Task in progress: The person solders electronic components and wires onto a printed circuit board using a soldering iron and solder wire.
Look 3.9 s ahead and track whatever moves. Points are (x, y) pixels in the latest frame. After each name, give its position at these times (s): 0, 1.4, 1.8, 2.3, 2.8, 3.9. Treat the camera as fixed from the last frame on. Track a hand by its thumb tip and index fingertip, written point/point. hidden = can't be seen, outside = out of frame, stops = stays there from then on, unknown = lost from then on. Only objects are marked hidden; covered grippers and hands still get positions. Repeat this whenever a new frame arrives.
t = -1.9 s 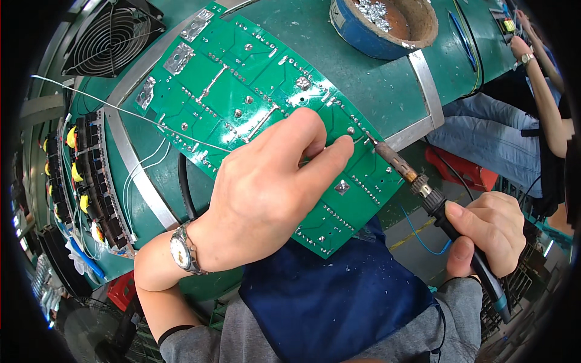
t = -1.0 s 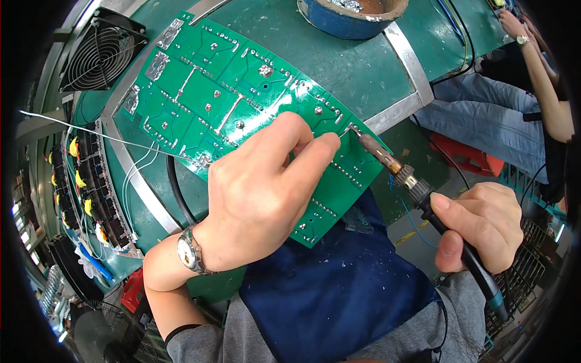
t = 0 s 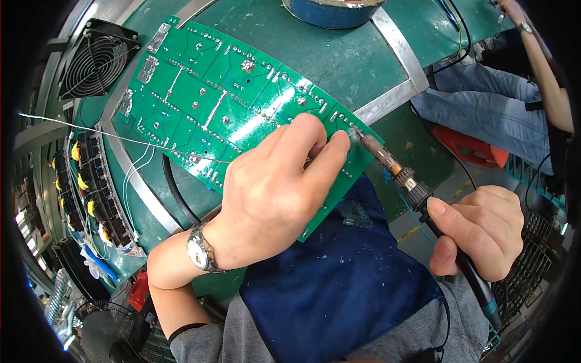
soldering iron: (418, 195) (425, 209) (452, 160) (269, 9) (257, 17) (304, 40)
solder wire: (180, 152) (193, 149) (116, 139) (109, 138) (115, 131) (128, 132)
left hand: (315, 158)/(344, 138) (331, 165)/(355, 149) (220, 104)/(235, 78) (172, 75)/(166, 56) (182, 77)/(173, 56) (207, 88)/(205, 60)
right hand: (431, 231)/(434, 203) (434, 244)/(439, 216) (480, 218)/(478, 158) outside (290, 5)/outside (336, 35)/(330, 20)

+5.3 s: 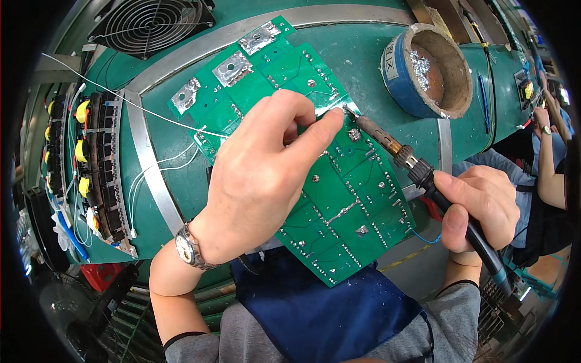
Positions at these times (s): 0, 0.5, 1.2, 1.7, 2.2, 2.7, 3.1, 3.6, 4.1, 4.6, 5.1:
soldering iron: (421, 172) (430, 191) (443, 200) (429, 210) (438, 225) (435, 220) (447, 238) (432, 235) (442, 242) (429, 233) (440, 252)
solder wire: (189, 128) (198, 138) (197, 142) (211, 133) (216, 143) (214, 152) (230, 175) (228, 163) (227, 170) (227, 170) (240, 176)
left hand: (309, 141)/(336, 118) (315, 156)/(343, 136) (312, 166)/(342, 145) (318, 171)/(355, 156) (318, 190)/(358, 174) (315, 187)/(351, 171) (347, 223)/(370, 212) (345, 196)/(370, 184) (344, 195)/(366, 184) (337, 190)/(361, 179) (342, 215)/(371, 200)
right hand: (447, 201)/(443, 174) (453, 222)/(450, 193) (465, 233)/(461, 201) (443, 240)/(445, 215) (454, 252)/(453, 227) (453, 248)/(452, 224) (462, 266)/(462, 241) (442, 256)/(444, 241) (452, 265)/(454, 245) (436, 256)/(443, 238) (450, 278)/(451, 255)

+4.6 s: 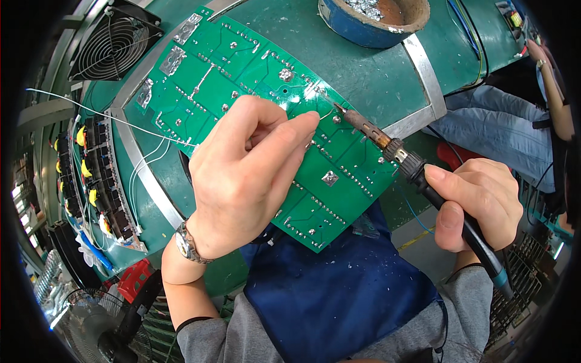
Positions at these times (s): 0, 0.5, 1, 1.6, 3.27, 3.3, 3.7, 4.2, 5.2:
soldering iron: (412, 167) (437, 192) (425, 184) (440, 199) (455, 223) (455, 224) (449, 223) (476, 99) (484, 126)
solder wire: (172, 140) (184, 143) (182, 145) (195, 155) (221, 184) (223, 181) (224, 158) (166, 186) (181, 197)
left hand: (294, 140)/(308, 119) (307, 166)/(328, 140) (303, 169)/(328, 143) (328, 172)/(346, 154) (356, 214)/(370, 200) (355, 208)/(369, 194) (364, 186)/(383, 173) (291, 198)/(299, 183) (316, 239)/(337, 219)
right hand: (434, 198)/(431, 169) (458, 227)/(454, 196) (449, 223)/(446, 191) (454, 228)/(455, 204) (468, 250)/(469, 229) (467, 251)/(467, 230) (457, 253)/(460, 229) (489, 117)/(485, 86) (520, 145)/(501, 116)

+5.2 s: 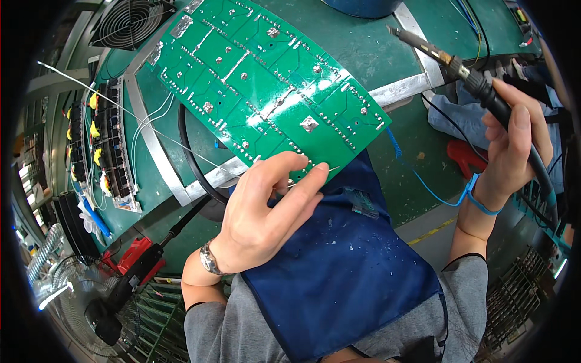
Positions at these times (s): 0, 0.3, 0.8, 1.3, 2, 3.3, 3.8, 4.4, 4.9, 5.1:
soldering iron: (478, 84) (463, 140) (435, 137) (461, 125) (460, 21) outside outside outside (445, 18) (450, 20)
solder wire: (172, 142) (163, 151) (177, 150) (172, 154) (133, 131) (118, 122) (124, 124) (124, 126) stops
left hand: (304, 202)/(322, 176) (276, 200)/(283, 174) (300, 173)/(306, 155) (282, 166)/(285, 145) (239, 147)/(233, 126) (181, 110)/(173, 97) (184, 110)/(175, 98) (181, 109)/(172, 98) stops
right hand: (518, 101)/(496, 76) (508, 145)/(482, 121) (476, 132)/(454, 118) (506, 118)/(475, 97) (491, 27)/(477, 15) outside outside outside (478, 17)/(465, 10) (482, 19)/(469, 12)

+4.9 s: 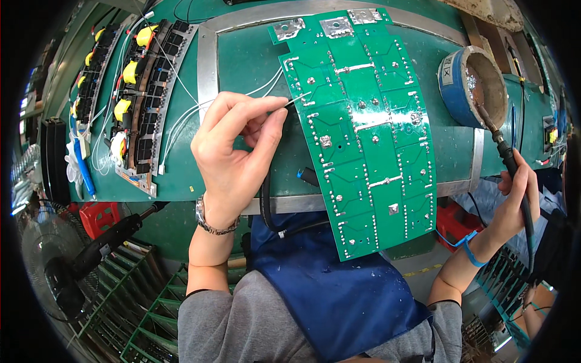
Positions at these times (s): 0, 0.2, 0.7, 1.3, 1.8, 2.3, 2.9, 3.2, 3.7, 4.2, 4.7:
soldering iron: (506, 152) (508, 156) (510, 162) (509, 183) (506, 194) (491, 220) (457, 196) (455, 199) (537, 201) (500, 218) (495, 220)
solder wire: (193, 100) (194, 101) (198, 104) (195, 101) (194, 100) (189, 97) hidden hidden hidden hidden (182, 71)
large green circuit board with cables: (372, 125) (372, 125) (372, 125) (372, 125) (372, 125) (372, 125) (369, 135) (363, 130) (383, 142) (355, 197) (370, 210)
left hand: (276, 114)/(279, 100) (278, 112)/(280, 99) (278, 106)/(278, 94) (278, 99)/(275, 90) (277, 95)/(273, 86) (270, 92)/(267, 82) (335, 14)/outside (332, 11)/(327, 12) (202, 80)/(196, 61) (215, 189)/(201, 178) (377, 228)/(385, 206)
right hand: (527, 168)/(521, 152) (528, 172)/(522, 156) (529, 184)/(524, 166) (526, 206)/(522, 185) (521, 220)/(520, 196) (506, 257)/(509, 222) (422, 217)/(446, 205) (425, 223)/(449, 209) (497, 201)/(523, 210) (451, 226)/(484, 237) (444, 228)/(478, 238)

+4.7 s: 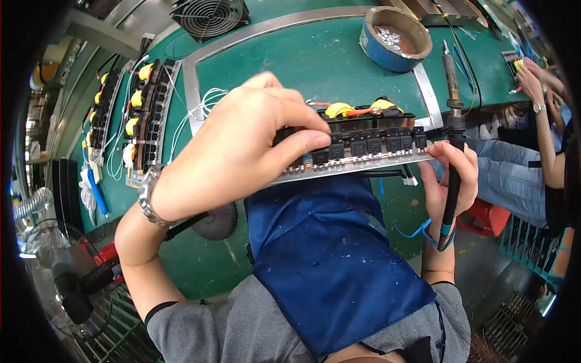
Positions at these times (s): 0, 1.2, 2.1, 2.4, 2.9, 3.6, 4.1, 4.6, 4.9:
soldering iron: (456, 124) (453, 120) (460, 115) (464, 97) (457, 74) (473, 115) (470, 134) (471, 138) (472, 141)
large green circuit board with cables: (322, 150) (314, 149) (314, 142) (310, 122) (243, 41) (323, 101) (327, 139) stops
left hand: (314, 142)/(315, 124) (186, 102)/(219, 101) (218, 158)/(218, 144) (211, 146)/(211, 134) outside (457, 151)/(465, 129) (231, 147)/(262, 99) (261, 94)/(261, 86) (315, 94)/(327, 77)
right hand: (413, 160)/(444, 144) (414, 158)/(443, 141) (438, 149)/(458, 132) (446, 130)/(462, 113) (463, 112)/(459, 85) (446, 134)/(461, 124) (458, 180)/(458, 145) (465, 179)/(462, 146) (465, 183)/(463, 151)

